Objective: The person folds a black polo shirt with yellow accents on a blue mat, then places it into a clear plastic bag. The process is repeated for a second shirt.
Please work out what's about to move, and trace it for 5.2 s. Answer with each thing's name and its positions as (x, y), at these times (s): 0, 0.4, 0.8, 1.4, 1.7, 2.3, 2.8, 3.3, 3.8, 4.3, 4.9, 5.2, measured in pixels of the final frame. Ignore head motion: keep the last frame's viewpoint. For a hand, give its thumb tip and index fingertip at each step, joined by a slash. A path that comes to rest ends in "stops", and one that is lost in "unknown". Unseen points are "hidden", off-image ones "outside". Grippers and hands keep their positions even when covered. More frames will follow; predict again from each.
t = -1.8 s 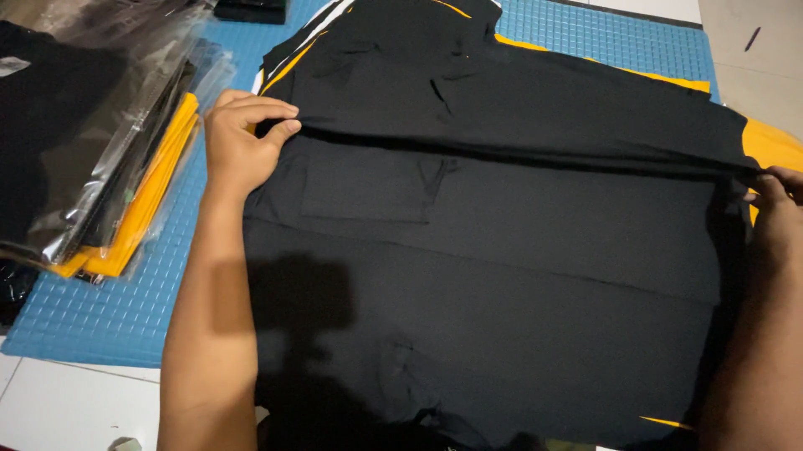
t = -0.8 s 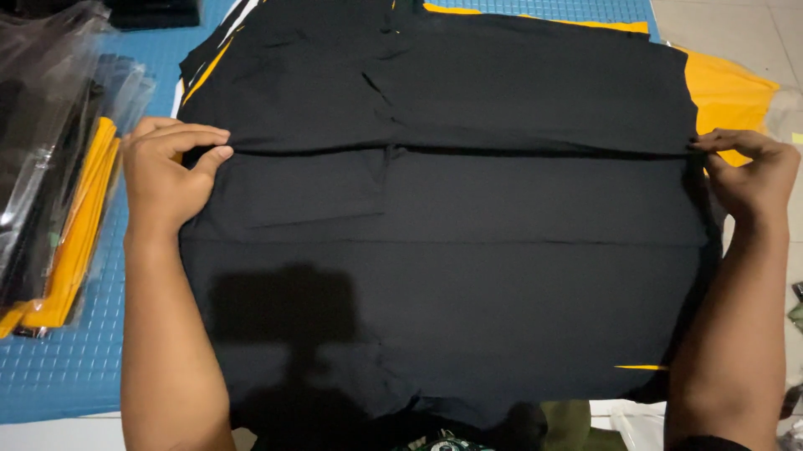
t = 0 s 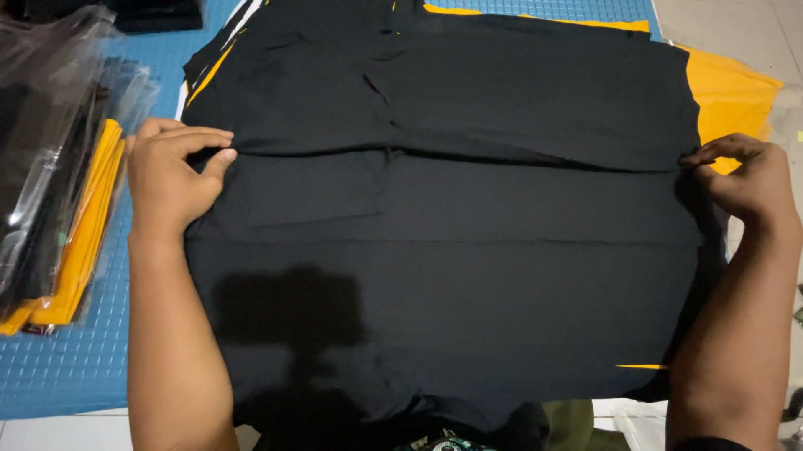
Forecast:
left hand: (230, 153)/(229, 141) (243, 115)/(247, 99) (268, 144)/(255, 111) (232, 123)/(258, 108) (265, 137)/(259, 113) (260, 157)/(278, 134) (297, 306)/(315, 262) (278, 205)/(283, 198) (287, 125)/(276, 103) (286, 158)/(270, 118) (392, 168)/(373, 125) (391, 174)/(392, 138)
right hand: (699, 169)/(687, 158) (592, 110)/(600, 115) (389, 93)/(410, 96) (358, 165)/(341, 152) (367, 242)/(364, 241) (393, 247)/(386, 250) (394, 240)/(382, 240) (389, 188)/(379, 180) (386, 123)/(409, 88) (387, 143)/(392, 130) (388, 131)/(392, 128) (467, 141)/(481, 110)

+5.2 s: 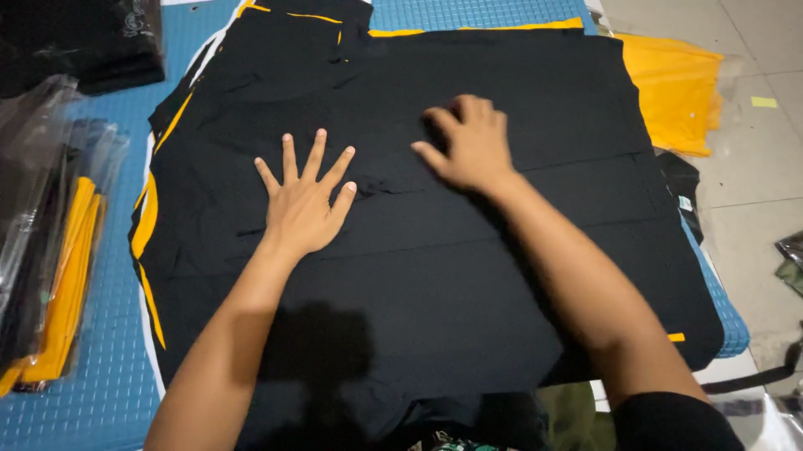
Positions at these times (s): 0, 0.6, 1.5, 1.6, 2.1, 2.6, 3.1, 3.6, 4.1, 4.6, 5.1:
black T-shirt with white neck label: (414, 173) (394, 171) (407, 169) (407, 169) (404, 171) (401, 173) (405, 174) (406, 179) (361, 172) (340, 174) (338, 172)
left hand: (352, 187)/(350, 154) (394, 195)/(391, 164) (356, 188)/(377, 187) (362, 189)/(378, 189) (462, 154)/(463, 125) (463, 196)/(449, 157) (470, 223)/(450, 175) (466, 230)/(450, 182) (454, 142)/(436, 141) (414, 152)/(397, 136) (389, 163)/(379, 137)
right hand: (422, 147)/(431, 116) (626, 127)/(634, 127) (660, 139)/(668, 149) (664, 132)/(675, 143) (512, 139)/(529, 102) (599, 97)/(598, 81) (622, 95)/(637, 90) (641, 125)/(643, 123) (482, 135)/(479, 103) (446, 145)/(445, 112) (411, 173)/(411, 128)

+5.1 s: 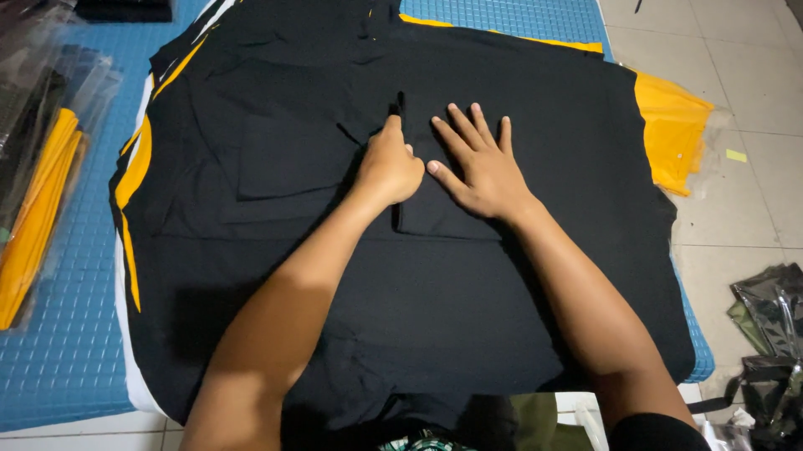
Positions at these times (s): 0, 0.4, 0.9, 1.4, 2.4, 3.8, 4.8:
black T-shirt with white neck label: (351, 153) (351, 153) (353, 155) (357, 158) (358, 157) (482, 175) (397, 165)
left hand: (407, 152)/(398, 124) (418, 168)/(387, 122) (470, 150)/(437, 116) (454, 148)/(422, 114) (472, 170)/(455, 126) (335, 114)/(312, 81) (342, 107)/(340, 120)
right hand: (428, 165)/(433, 120) (415, 170)/(418, 124) (417, 177)/(419, 128) (467, 136)/(488, 108) (492, 122)/(511, 96) (634, 127)/(627, 126) (404, 130)/(406, 110)

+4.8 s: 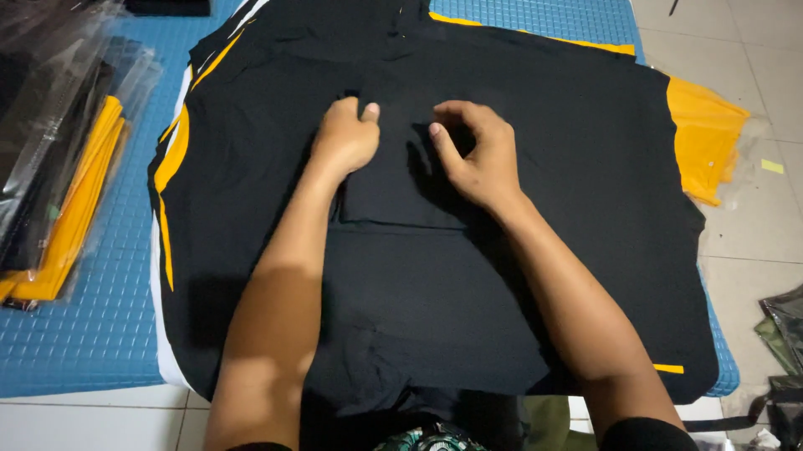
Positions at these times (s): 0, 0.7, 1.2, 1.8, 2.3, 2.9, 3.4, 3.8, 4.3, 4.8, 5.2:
black T-shirt with white neck label: (420, 163) (413, 164) (412, 161) (414, 164) (409, 161) (413, 160) (408, 153) (408, 169) (405, 170) (438, 200) (438, 198)
left hand: (369, 104)/(366, 117) (378, 120)/(361, 77) (404, 131)/(377, 89) (436, 174)/(431, 130) (370, 118)/(343, 87) (515, 238)/(489, 184) (311, 104)/(361, 82) (350, 121)/(353, 100) (346, 135)/(330, 116) (381, 135)/(367, 106) (374, 126)/(370, 119)
right hand: (431, 128)/(434, 108) (407, 170)/(435, 110) (412, 174)/(442, 109) (440, 162)/(455, 122) (458, 153)/(500, 114) (465, 151)/(469, 141) (491, 194)/(469, 182) (457, 246)/(432, 231) (470, 166)/(488, 152) (497, 224)/(519, 238) (499, 123)/(504, 130)

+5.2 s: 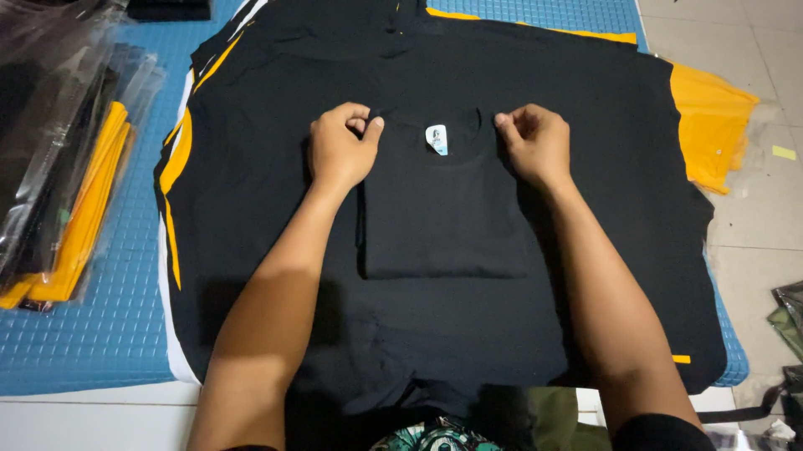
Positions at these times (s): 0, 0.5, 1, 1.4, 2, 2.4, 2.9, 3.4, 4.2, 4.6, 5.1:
black T-shirt with white neck label: (440, 193) (441, 192) (444, 194) (442, 195) (438, 197) (437, 196) (441, 195) (440, 196) (432, 192) (424, 197) (491, 202)
left hand: (375, 123)/(370, 116) (378, 163)/(361, 161) (375, 199)/(372, 195) (373, 201)/(365, 168) (463, 250)/(404, 182) (465, 262)/(404, 187) (510, 398)/(469, 305) (445, 264)/(464, 268) (371, 208)/(363, 215) (382, 210)/(346, 198) (456, 157)/(451, 111)
right hand: (499, 116)/(505, 123) (508, 108)/(507, 129) (502, 147)/(511, 147) (500, 141)/(518, 120) (414, 197)/(451, 130) (413, 199)/(453, 130) (434, 168)/(459, 113) (448, 129)/(449, 118) (515, 148)/(511, 155) (483, 159)/(492, 167) (567, 255)/(572, 267)

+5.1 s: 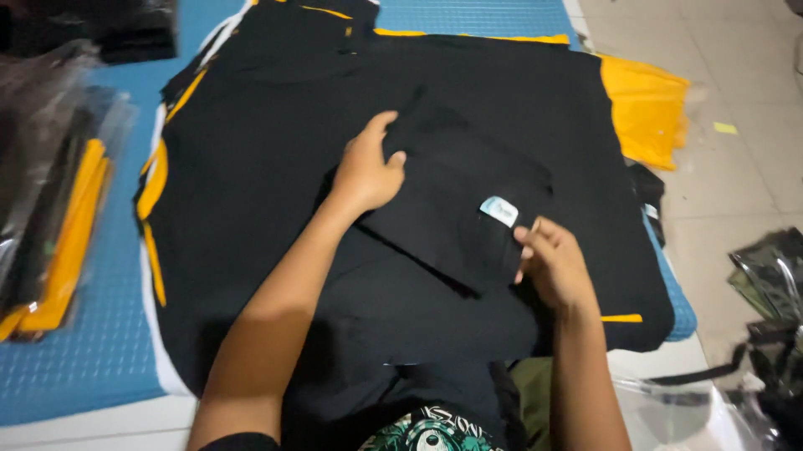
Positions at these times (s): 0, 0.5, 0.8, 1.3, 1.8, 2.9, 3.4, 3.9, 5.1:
black T-shirt with white neck label: (445, 194) (483, 212) stops
clear plastic bag: hidden (706, 448) (706, 448) (706, 448) (706, 448) (706, 448) (724, 447) (711, 438) (532, 95)
left hand: (401, 155)/(392, 114) (487, 157)/(508, 133) (527, 184)/(534, 155) (525, 188)/(532, 155) (531, 186)/(533, 156) (540, 192)/(543, 161) (538, 190)/(541, 160) (537, 190)/(539, 160) (358, 128)/(391, 144)
right hand: (514, 231)/(521, 243) (502, 277)/(494, 294) (526, 251)/(544, 232) (498, 254)/(531, 212) (688, 328)/(692, 331) (637, 396)/(664, 421) (656, 370)/(671, 400) (669, 396)/(666, 400) (501, 122)/(483, 109)

